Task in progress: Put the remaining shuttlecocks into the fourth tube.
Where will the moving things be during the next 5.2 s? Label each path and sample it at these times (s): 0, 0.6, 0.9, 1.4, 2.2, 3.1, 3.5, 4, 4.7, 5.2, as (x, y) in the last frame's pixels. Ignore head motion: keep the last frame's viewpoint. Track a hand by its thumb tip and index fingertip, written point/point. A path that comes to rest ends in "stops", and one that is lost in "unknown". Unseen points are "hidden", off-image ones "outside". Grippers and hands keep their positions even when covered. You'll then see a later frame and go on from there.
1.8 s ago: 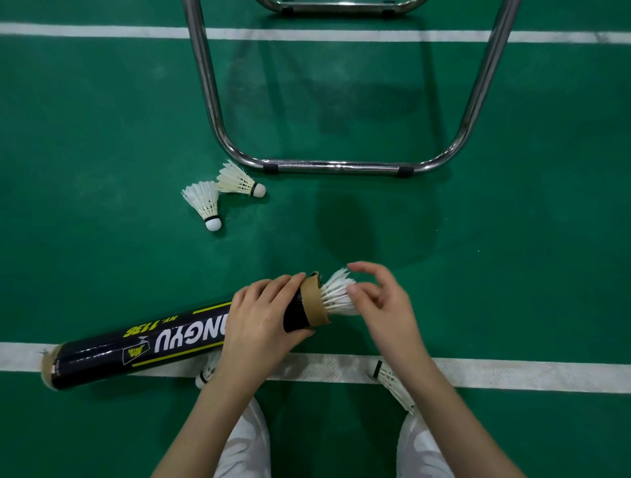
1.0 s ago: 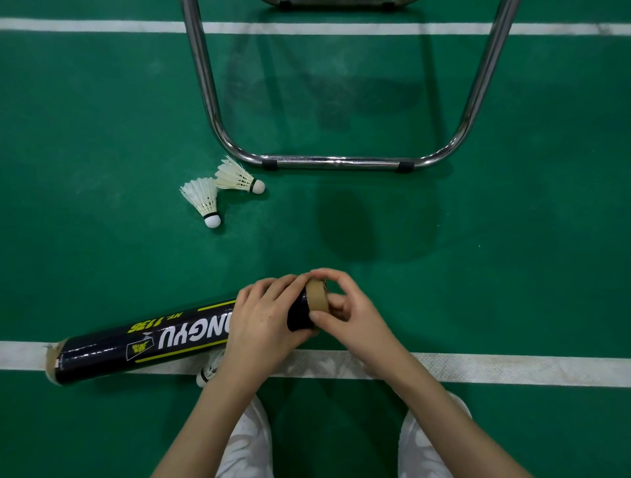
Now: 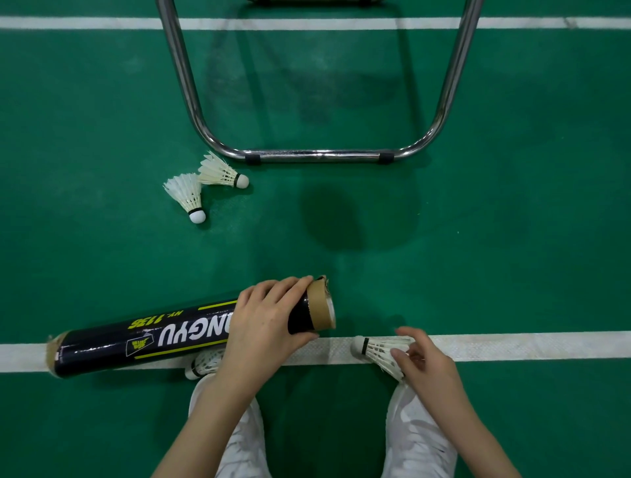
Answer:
black shuttlecock tube: (190, 329) (190, 327) (184, 327) (175, 322) (119, 309) (70, 316) (77, 319) (96, 322) (90, 324) (66, 336)
white feather shuttlecock: (383, 353) (351, 289) (323, 288) hidden hidden hidden hidden hidden hidden hidden
cream feather shuttlecock: (222, 173) (222, 173) (222, 173) (222, 173) (222, 173) (240, 181) (252, 186) (229, 239) hidden hidden
left hand: (313, 341)/(306, 277) (314, 337)/(305, 276) (309, 334)/(300, 273) (303, 309)/(291, 263) (248, 289)/(226, 231) (207, 280)/(177, 227) (214, 284)/(184, 232) (230, 289)/(203, 237) (219, 283)/(204, 241) (204, 305)/(179, 252)
right hand: (389, 350)/(389, 335) (361, 288)/(366, 265) (319, 305)/(323, 273) (296, 298)/(298, 251) (242, 198)/(236, 172) (234, 165)/(217, 156) (251, 186)/(253, 181) (231, 244)/(239, 235) (204, 280)/(195, 258) (224, 298)/(227, 278)

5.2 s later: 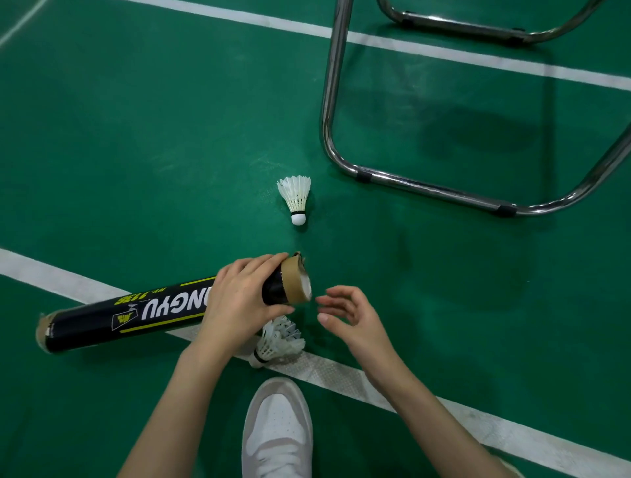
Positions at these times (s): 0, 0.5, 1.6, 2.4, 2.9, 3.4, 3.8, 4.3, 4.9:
black shuttlecock tube: (175, 306) (167, 307) (214, 321) (181, 298) (182, 299) (226, 302) (240, 308) (248, 304) (379, 208)
white feather shuttlecock: (295, 198) (295, 198) (295, 198) (328, 203) (341, 225) (356, 270) hidden hidden hidden
left hand: (295, 313)/(285, 254) (284, 312)/(275, 253) (335, 340)/(329, 280) (298, 289)/(284, 234) (302, 291)/(287, 237) (343, 308)/(334, 248) (361, 323)/(355, 263) (370, 316)/(363, 259) outside
right hand: (318, 314)/(325, 295) (294, 346)/(294, 341) (331, 308)/(321, 302) (342, 201)/(339, 187) (348, 226)/(351, 213) (360, 269)/(347, 266) (367, 294)/(360, 289) (380, 283)/(371, 279) outside

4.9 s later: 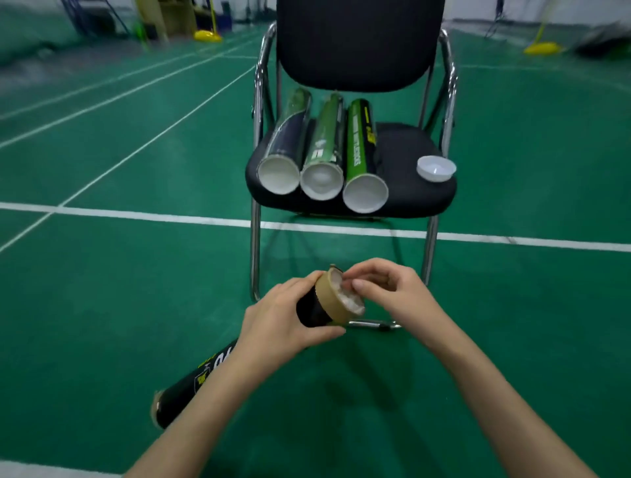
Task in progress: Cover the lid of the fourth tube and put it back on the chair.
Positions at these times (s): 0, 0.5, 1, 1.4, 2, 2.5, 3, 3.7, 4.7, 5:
black shuttlecock tube: (246, 353) (349, 302) (348, 291) (340, 298) (337, 309) (342, 335) (326, 329) (363, 356) (352, 374) (350, 379)
white plastic tube lid: (436, 169) (436, 169) (432, 169) (423, 164) (422, 173) (416, 193) (396, 191) (392, 255) (369, 295) (367, 297)
left hand: (347, 333)/(331, 270) (435, 253)/(415, 190) (413, 255)/(398, 200) (405, 244)/(391, 193) (431, 238)/(407, 180) (430, 254)/(410, 217) (410, 249)/(395, 207) (401, 306)/(387, 243) (356, 296)/(369, 282) (355, 300)/(366, 289)
right hand: (353, 284)/(345, 279) (438, 190)/(433, 179) (430, 181)/(430, 178) (421, 176)/(427, 183) (423, 192)/(419, 182) (407, 231)/(397, 176) (400, 219)/(375, 174) (383, 271)/(382, 239) (367, 306)/(364, 277) (366, 309)/(361, 280)

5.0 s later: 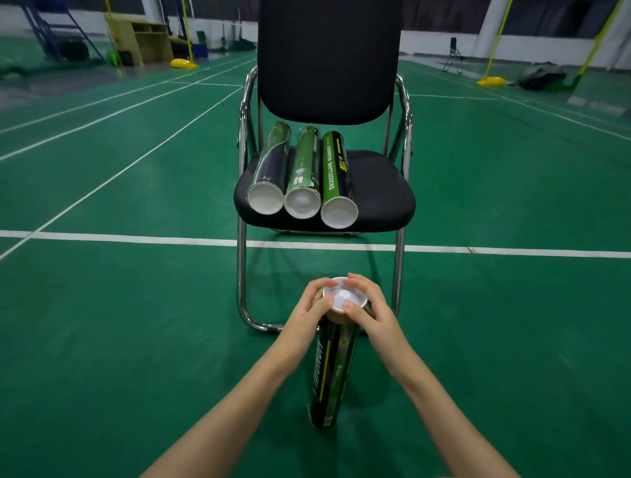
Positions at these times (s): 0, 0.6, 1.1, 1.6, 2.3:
black shuttlecock tube: (333, 363) (335, 368) (467, 202) (527, 130) (379, 155)
white plastic tube lid: (344, 295) (349, 307) (527, 145) outside (391, 183)
left hand: (334, 298)/(343, 289) (340, 307)/(339, 282) (496, 150)/(513, 117) (578, 50)/(599, 5) (379, 177)/(395, 156)
right hand: (344, 304)/(339, 282) (340, 332)/(345, 281) (496, 188)/(531, 103) (586, 108)/outside (376, 196)/(393, 160)

